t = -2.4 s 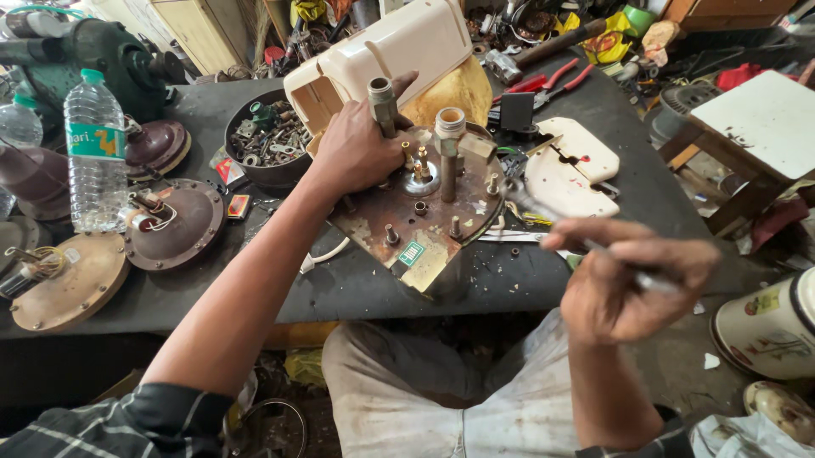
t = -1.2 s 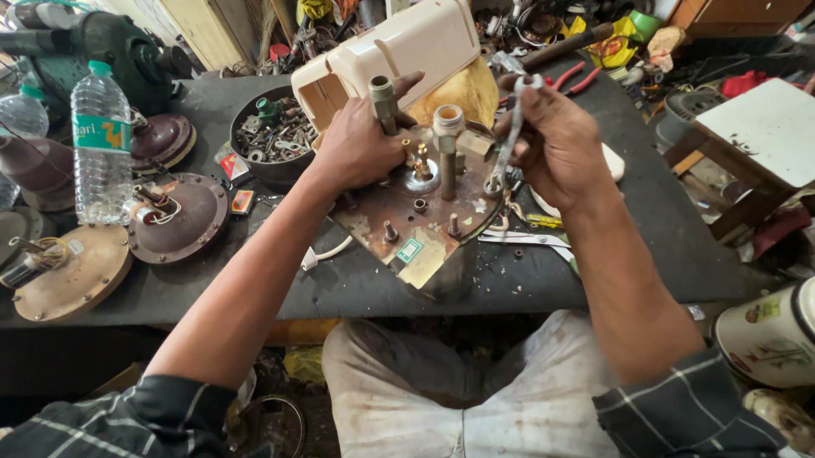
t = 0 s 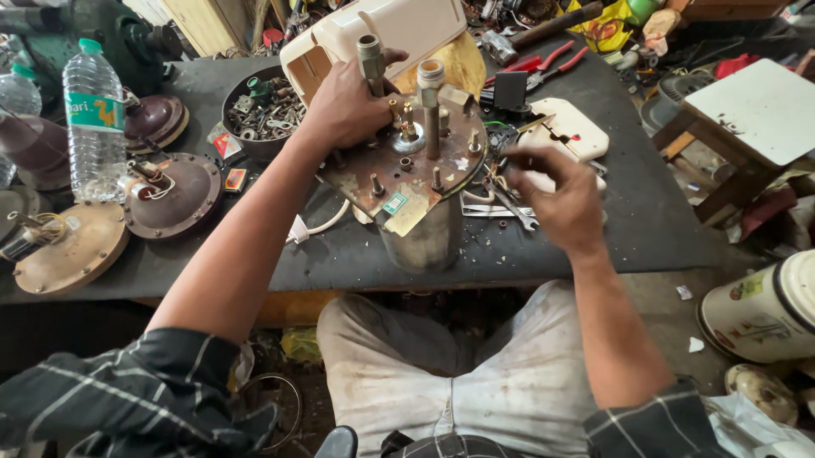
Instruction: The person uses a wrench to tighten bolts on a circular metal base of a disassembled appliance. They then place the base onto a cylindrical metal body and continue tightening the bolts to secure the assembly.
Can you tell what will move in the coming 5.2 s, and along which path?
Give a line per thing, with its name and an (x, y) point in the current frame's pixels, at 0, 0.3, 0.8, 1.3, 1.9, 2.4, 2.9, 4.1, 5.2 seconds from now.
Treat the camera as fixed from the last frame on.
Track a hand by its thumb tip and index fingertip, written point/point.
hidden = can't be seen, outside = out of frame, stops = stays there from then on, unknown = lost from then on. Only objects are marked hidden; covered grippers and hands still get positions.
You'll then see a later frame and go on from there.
right hand: (505, 179)/(507, 153) (463, 160)/(459, 137) (467, 152)/(462, 122) (475, 148)/(470, 119) (464, 152)/(470, 113) (473, 153)/(473, 117) (476, 149)/(477, 108) (470, 150)/(476, 105) (468, 154)/(483, 114)

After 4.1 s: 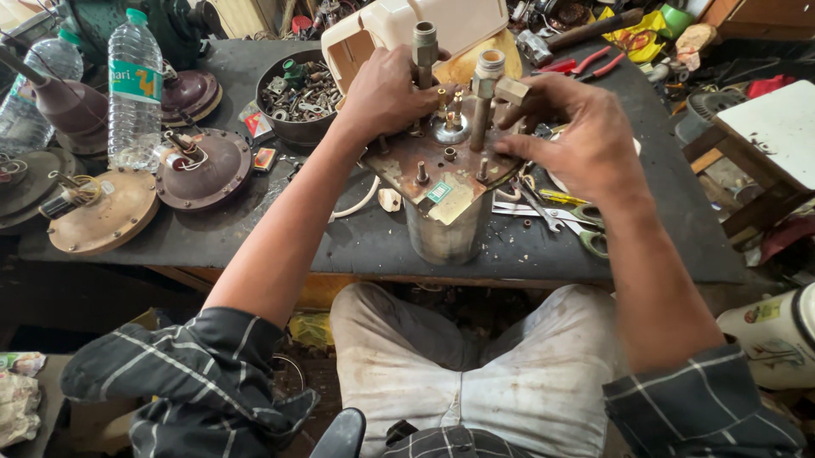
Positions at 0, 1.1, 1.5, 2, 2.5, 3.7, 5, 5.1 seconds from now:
right hand: (503, 146)/(514, 103) (502, 150)/(520, 112) (518, 148)/(514, 100) (513, 152)/(508, 112) (524, 139)/(518, 102) (504, 156)/(508, 113) (521, 140)/(534, 96) (526, 138)/(534, 94)

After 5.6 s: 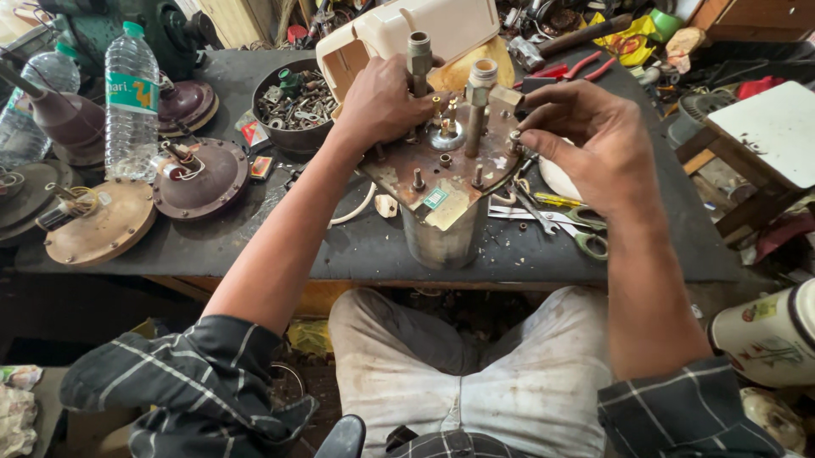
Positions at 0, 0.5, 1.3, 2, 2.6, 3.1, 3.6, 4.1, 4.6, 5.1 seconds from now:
small hex nut: (514, 136) (512, 135) (496, 143) (491, 139) hidden hidden hidden hidden hidden hidden
right hand: (521, 141)/(529, 101) (510, 143)/(521, 99) (501, 153)/(503, 138) (496, 153)/(502, 135) (540, 163)/(547, 151) (529, 201)/(531, 187) (517, 158)/(512, 127) (517, 165)/(508, 131) (527, 158)/(509, 126) (527, 147)/(517, 126)

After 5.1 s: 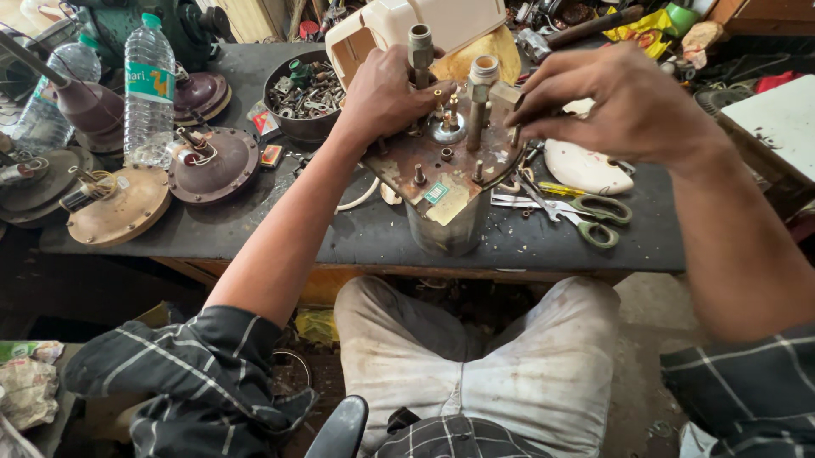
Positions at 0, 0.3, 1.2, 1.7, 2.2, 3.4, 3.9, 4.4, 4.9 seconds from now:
left hand: (452, 87)/(429, 60) (454, 89)/(432, 62) (444, 88)/(406, 76) (448, 86)/(404, 74) (446, 74)/outside (429, 63)/outside (448, 92)/(452, 46) (436, 94)/(401, 47) (447, 100)/(432, 58)
right hand: (529, 136)/(520, 116) (543, 175)/(537, 160) (502, 168)/(502, 126) (521, 148)/(501, 112) (513, 147)/(498, 111) (519, 153)/(503, 114) (521, 166)/(505, 122) (524, 137)/(494, 108) (515, 209)/(520, 164)

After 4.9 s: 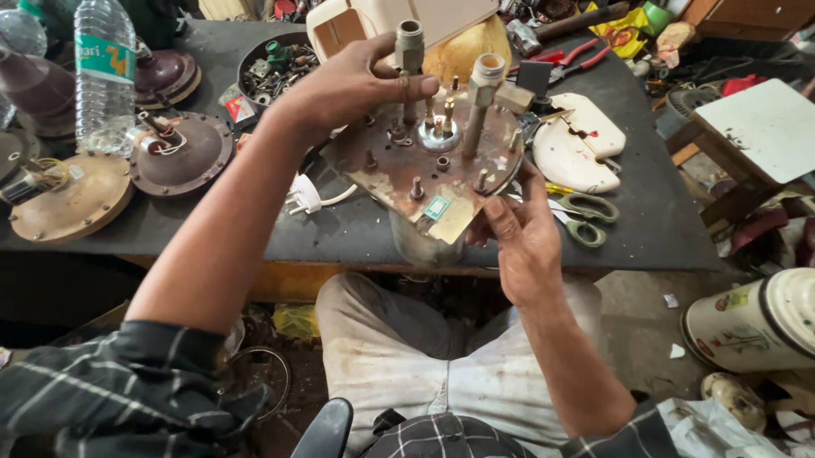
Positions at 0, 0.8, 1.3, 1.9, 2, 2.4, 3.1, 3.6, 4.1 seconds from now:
steel combination wrench: hidden hidden hidden (519, 194) (519, 194) (521, 187) (566, 148) (526, 138) (526, 138)
left hand: (434, 88)/(418, 45) (440, 78)/(444, 19) (405, 139)/(389, 3) (401, 108)/(407, 32) (398, 109)/(405, 24) (400, 143)/(401, 39) (421, 132)/(383, 66) (438, 136)/(385, 51) (437, 139)/(382, 56)
right hand: (501, 200)/(504, 155) (459, 197)/(498, 123) (400, 193)/(471, 150) (535, 179)/(543, 162) (523, 201)/(527, 182) (541, 192)/(534, 169) (570, 179)/(563, 150) (538, 158)/(525, 118) (544, 165)/(524, 122)

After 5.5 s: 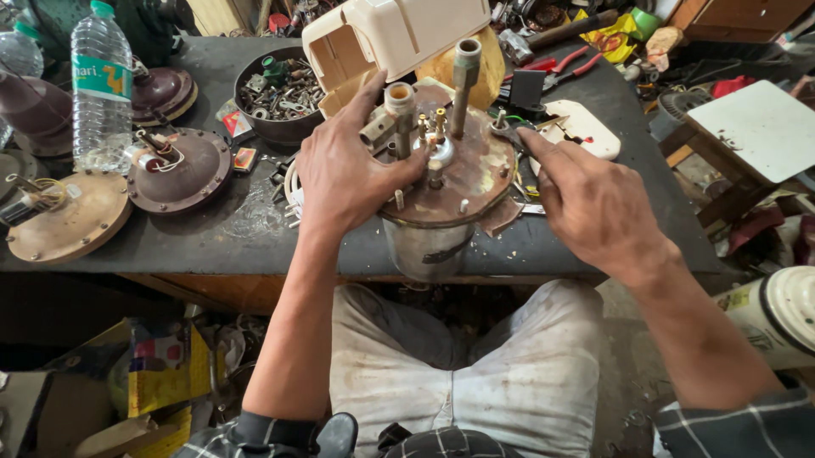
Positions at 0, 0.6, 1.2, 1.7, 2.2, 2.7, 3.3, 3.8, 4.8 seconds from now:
metal heater tank with rusty flange and pipes: (436, 181) (432, 188) (427, 187) (429, 175) (430, 165) (433, 174) (433, 171) (435, 171) (440, 187)
steel combination wrench: (525, 146) (520, 144) (488, 127) (508, 135) (516, 166) (585, 125) (596, 190) (605, 223) (514, 243)
left hand: (423, 157)/(377, 70) (410, 170)/(370, 70) (402, 180)/(367, 70) (409, 156)/(402, 44) (405, 114)/outside (488, 92)/(469, 27) (451, 213)/(457, 39) (448, 209)/(462, 31) (513, 79)/(465, 97)
right hand: (538, 174)/(524, 130) (540, 150)/(527, 142) (452, 90)/(456, 93) (488, 120)/(492, 115) (524, 154)/(524, 155) (571, 146)/(576, 126) (604, 227)/(573, 177) (549, 202)/(563, 187) (497, 270)/(509, 252)

